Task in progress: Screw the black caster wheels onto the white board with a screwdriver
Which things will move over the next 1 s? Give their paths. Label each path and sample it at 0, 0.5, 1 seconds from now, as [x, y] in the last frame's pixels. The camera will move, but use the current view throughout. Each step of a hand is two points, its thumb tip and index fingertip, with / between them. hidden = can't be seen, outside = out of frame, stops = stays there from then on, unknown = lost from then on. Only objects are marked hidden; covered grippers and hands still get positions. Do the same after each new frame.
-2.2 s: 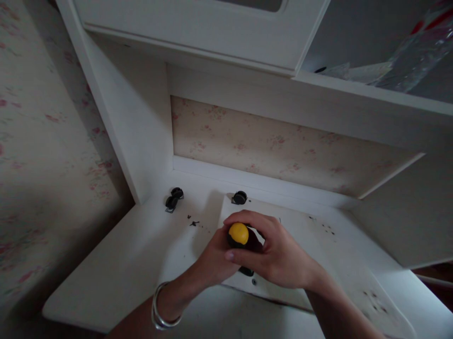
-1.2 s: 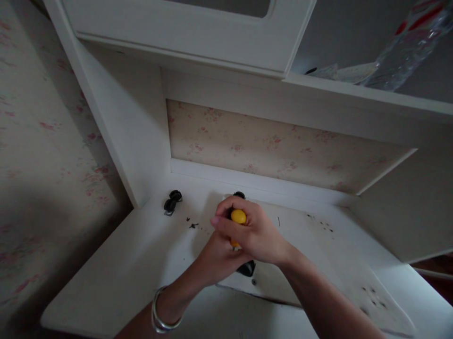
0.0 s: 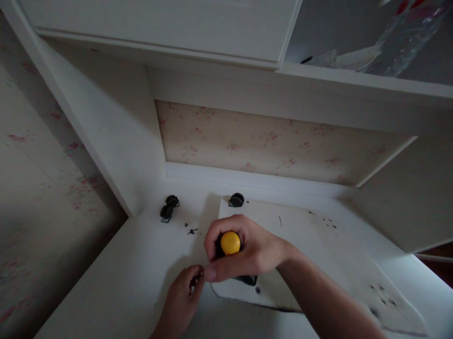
yellow and black screwdriver: [230, 245] [233, 246] [240, 251]
right hand: [203, 288]/[216, 263] [207, 283]/[219, 260] [213, 292]/[227, 268]

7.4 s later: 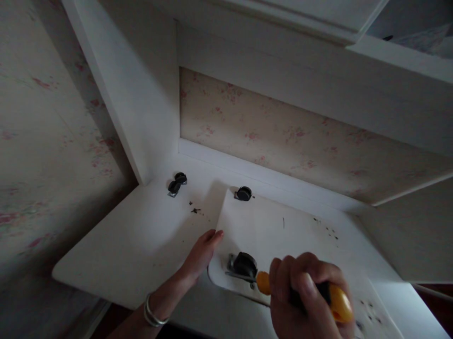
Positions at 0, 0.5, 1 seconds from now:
yellow and black screwdriver: [292, 290] [285, 293] [283, 296]
right hand: [304, 273]/[307, 284] [282, 279]/[289, 291] [273, 289]/[284, 296]

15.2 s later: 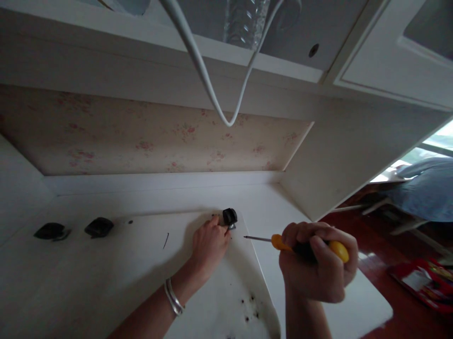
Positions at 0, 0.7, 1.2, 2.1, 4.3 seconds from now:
yellow and black screwdriver: [297, 247] [284, 228] [268, 214] [262, 210] [239, 204]
left hand: [228, 230]/[227, 235] [226, 227]/[226, 232] [223, 227]/[223, 231] [225, 226]/[228, 224] unknown
right hand: [311, 238]/[321, 240] [295, 216]/[302, 217] [278, 199]/[283, 202] [269, 193]/[274, 196] [247, 190]/[240, 180]

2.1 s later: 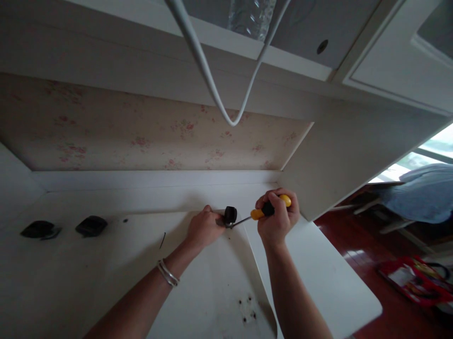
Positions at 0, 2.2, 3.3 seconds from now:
yellow and black screwdriver: [263, 211] [240, 205] [245, 205]
right hand: [270, 194]/[275, 197] [248, 191]/[240, 180] [256, 194]/[253, 176]

